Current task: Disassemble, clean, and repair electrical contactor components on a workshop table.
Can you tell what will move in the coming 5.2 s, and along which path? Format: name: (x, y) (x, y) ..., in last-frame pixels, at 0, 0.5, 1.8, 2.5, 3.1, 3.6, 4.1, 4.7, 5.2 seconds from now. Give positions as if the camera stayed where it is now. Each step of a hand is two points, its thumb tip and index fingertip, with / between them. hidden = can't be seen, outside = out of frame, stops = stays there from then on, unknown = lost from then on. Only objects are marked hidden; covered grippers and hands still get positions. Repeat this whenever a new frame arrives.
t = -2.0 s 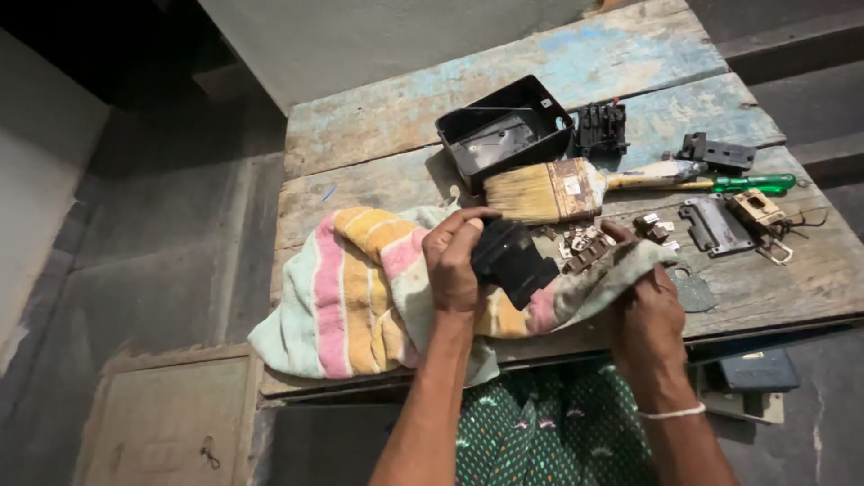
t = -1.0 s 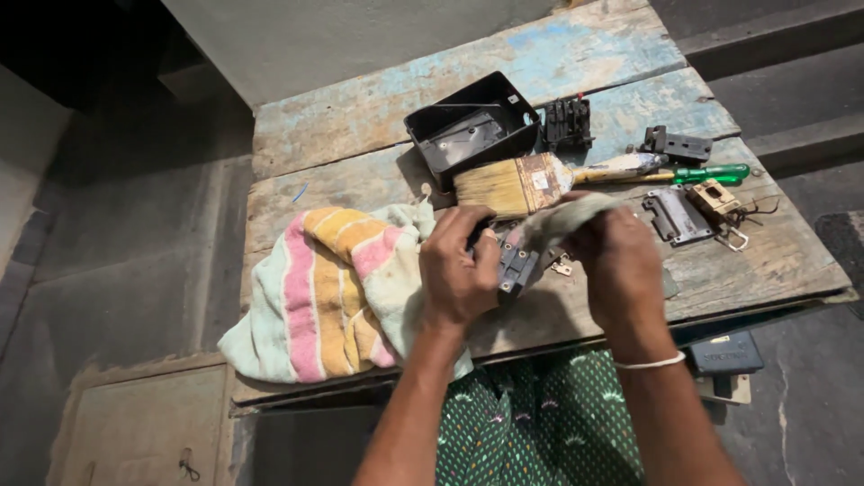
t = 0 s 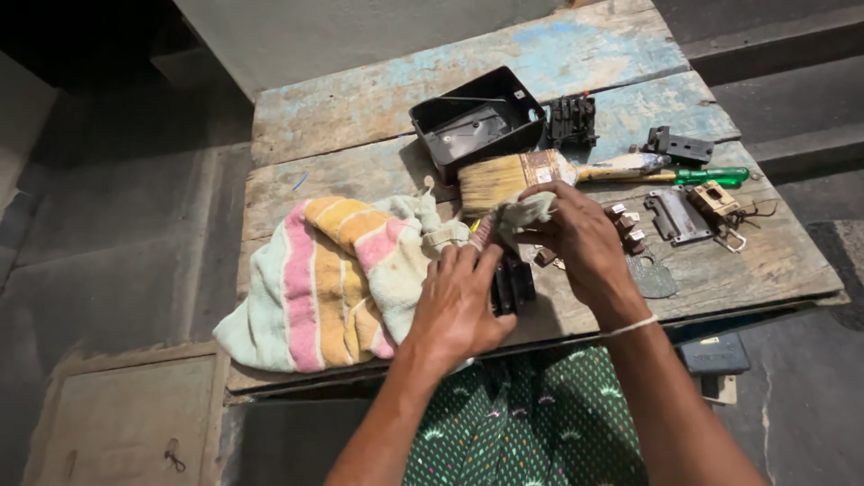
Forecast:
black ribbed contactor housing: (510, 282) (513, 252) (511, 271) stops
left hand: (511, 321)/(491, 248) (536, 273)/(482, 231) (470, 231)/(478, 218) (477, 250)/(497, 229) (476, 248)/(498, 221) (458, 251)/(489, 227) (496, 242)/(504, 229) (462, 242)/(479, 237) (478, 252)/(507, 220)
right hand: (552, 192)/(525, 193) (564, 185)/(541, 189) (566, 233)/(547, 210) (567, 267)/(560, 248) (571, 269)/(566, 250) (565, 276)/(561, 252) (556, 265)/(551, 250) (552, 269)/(552, 259) (557, 274)/(559, 273)

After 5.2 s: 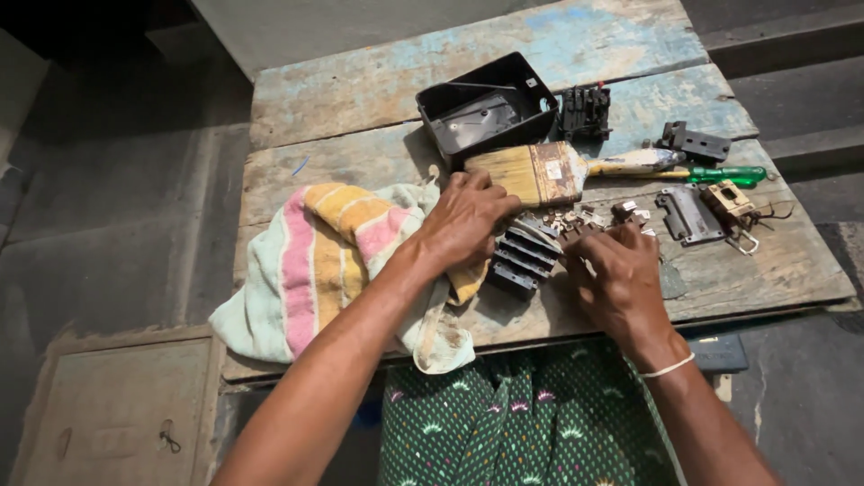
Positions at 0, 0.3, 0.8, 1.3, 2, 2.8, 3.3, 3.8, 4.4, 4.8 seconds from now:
left hand: (487, 235)/(519, 203) (500, 208)/(513, 212) (479, 223)/(508, 209) (477, 239)/(491, 215) (515, 214)/(501, 226) (472, 183)/(476, 197) (522, 214)/(514, 217) (475, 224)/(495, 206) (479, 221)/(495, 217) (470, 226)/(477, 221)
right hand: (568, 261)/(571, 259) (566, 262)/(569, 254) (569, 281)/(549, 231) (533, 276)/(545, 234) (534, 269)/(552, 231) (525, 269)/(544, 235) (542, 247)/(546, 210) (557, 250)/(547, 237) (558, 255)/(559, 251) (558, 260)/(557, 251)

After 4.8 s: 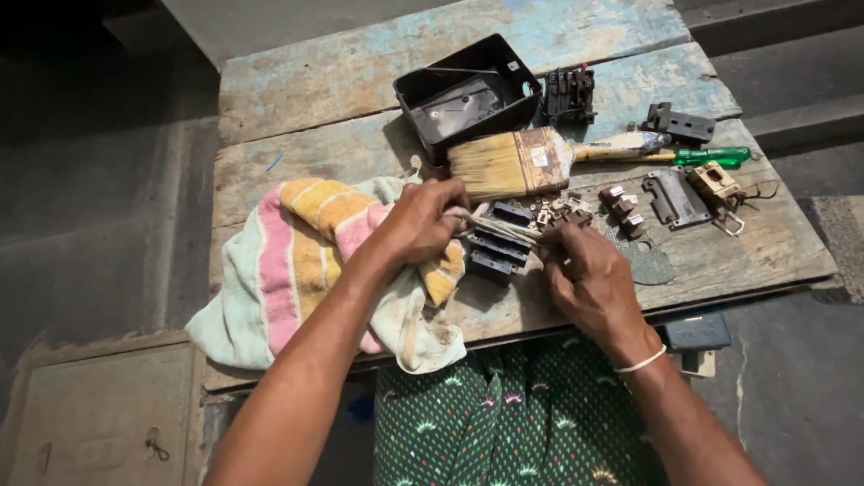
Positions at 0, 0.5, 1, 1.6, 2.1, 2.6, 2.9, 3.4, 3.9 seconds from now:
left hand: (459, 222)/(465, 216) (449, 224)/(476, 198) (458, 234)/(481, 206) (448, 235)/(477, 212) (438, 220)/(477, 185) (361, 186)/(369, 164) (411, 189)/(428, 171) (474, 233)/(487, 201) (454, 222)/(480, 208)
right hand: (550, 254)/(548, 245) (550, 266)/(547, 261) (501, 280)/(525, 235) (502, 279)/(508, 236) (503, 282)/(519, 234) (508, 278)/(530, 239) (504, 276)/(527, 236) (534, 251)/(525, 219) (526, 262)/(523, 254)

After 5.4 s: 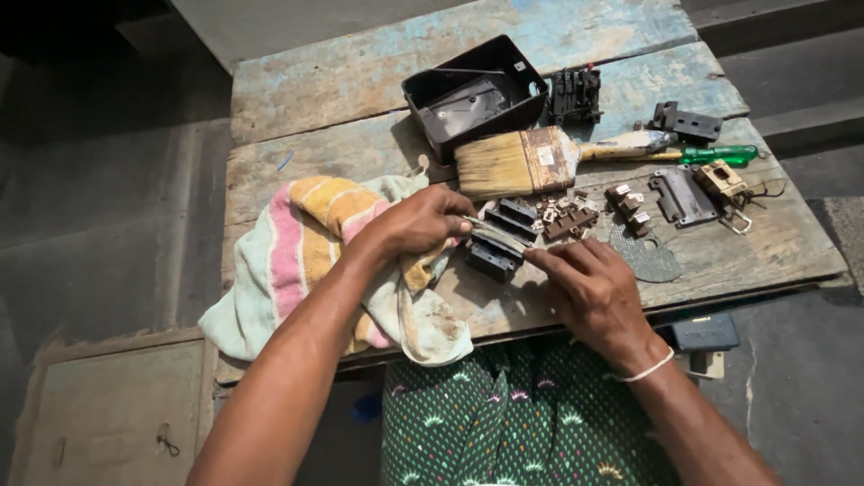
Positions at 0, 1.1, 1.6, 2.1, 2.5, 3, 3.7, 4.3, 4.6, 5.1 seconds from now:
left hand: (473, 229)/(478, 226) (469, 228)/(472, 229) (465, 232)/(470, 232) (457, 223)/(462, 208) (384, 176)/(380, 172) (455, 208)/(466, 207) (455, 235)/(459, 217) (456, 234)/(466, 229) (453, 229)/(465, 215) (458, 233)/(460, 228)
right hand: (548, 280)/(531, 250) (547, 279)/(534, 258) (519, 285)/(498, 240) (516, 273)/(505, 242) (513, 269)/(508, 244) (526, 262)/(542, 210) (513, 265)/(513, 259) (519, 284)/(504, 259) (518, 275)/(500, 244) (503, 280)/(494, 252)

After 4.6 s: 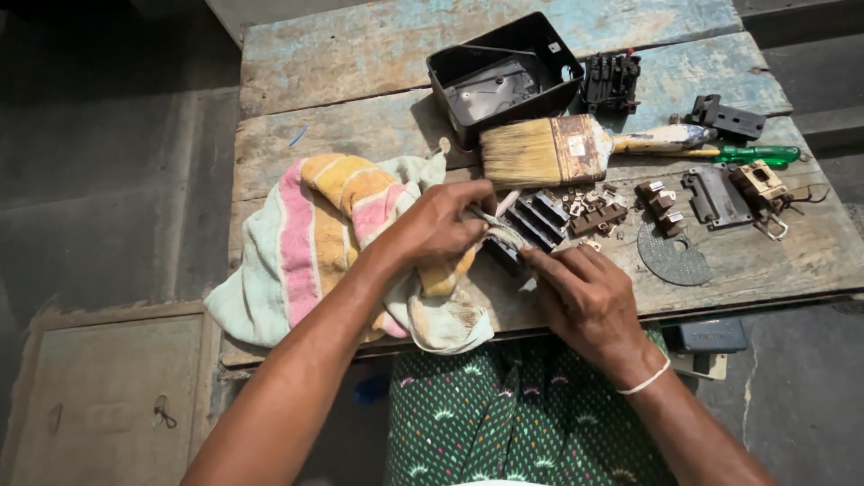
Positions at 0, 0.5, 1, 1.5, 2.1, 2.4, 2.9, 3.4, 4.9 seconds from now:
black ribbed contactor housing: (527, 231) (527, 237) (526, 232) (525, 234) (529, 226) (525, 232) (520, 232) (531, 248) (531, 228)
left hand: (475, 225)/(488, 210) (481, 231)/(483, 224) (483, 232)/(497, 232) (466, 230)/(481, 217) (395, 174)/(393, 157) (396, 158)/(401, 145) (503, 226)/(500, 218) (495, 285)/(550, 201) (528, 287)/(525, 179)
right hand: (544, 278)/(529, 245) (528, 283)/(521, 254) (524, 279)/(508, 241) (523, 278)/(515, 247) (521, 270)/(520, 247) (523, 271)/(535, 244) (559, 252)/(541, 236) (547, 280)/(544, 273) (572, 253)/(569, 210)

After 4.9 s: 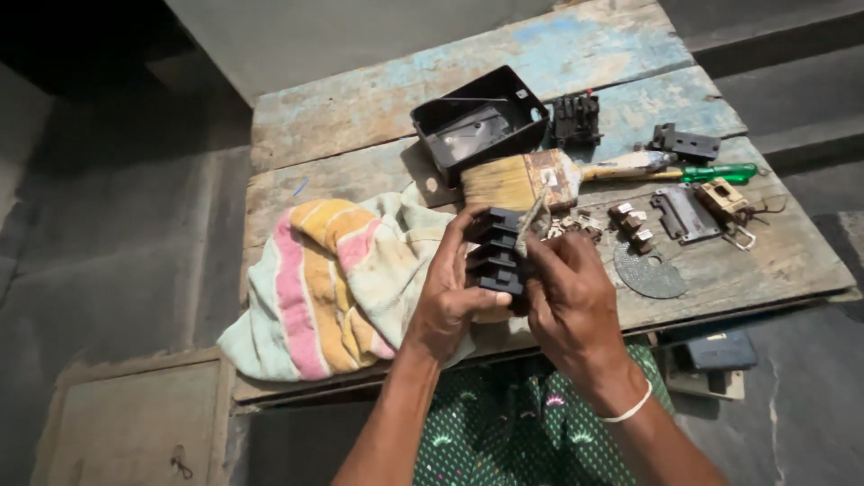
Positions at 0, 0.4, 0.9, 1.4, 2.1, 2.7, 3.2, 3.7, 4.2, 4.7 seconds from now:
black ribbed contactor housing: (497, 252) (498, 255) (500, 263) (489, 249) (482, 241) (467, 229) (468, 236) (465, 248) (465, 243) (475, 253)
left hand: (497, 305)/(490, 211) (486, 305)/(478, 208) (494, 317)/(497, 213) (475, 307)/(472, 196) (462, 296)/(460, 191) (472, 281)/(441, 190) (474, 283)/(443, 198) (472, 297)/(454, 207) (472, 293)/(461, 197) (480, 303)/(471, 209)
right hand: (539, 273)/(531, 235) (583, 303)/(557, 292) (532, 231)/(523, 216) (586, 233)/(579, 231) (570, 230)/(565, 225) (548, 248)/(546, 247) (535, 254)/(538, 256) (489, 272)/(499, 274) (499, 259)/(486, 248) (511, 274)/(509, 258)

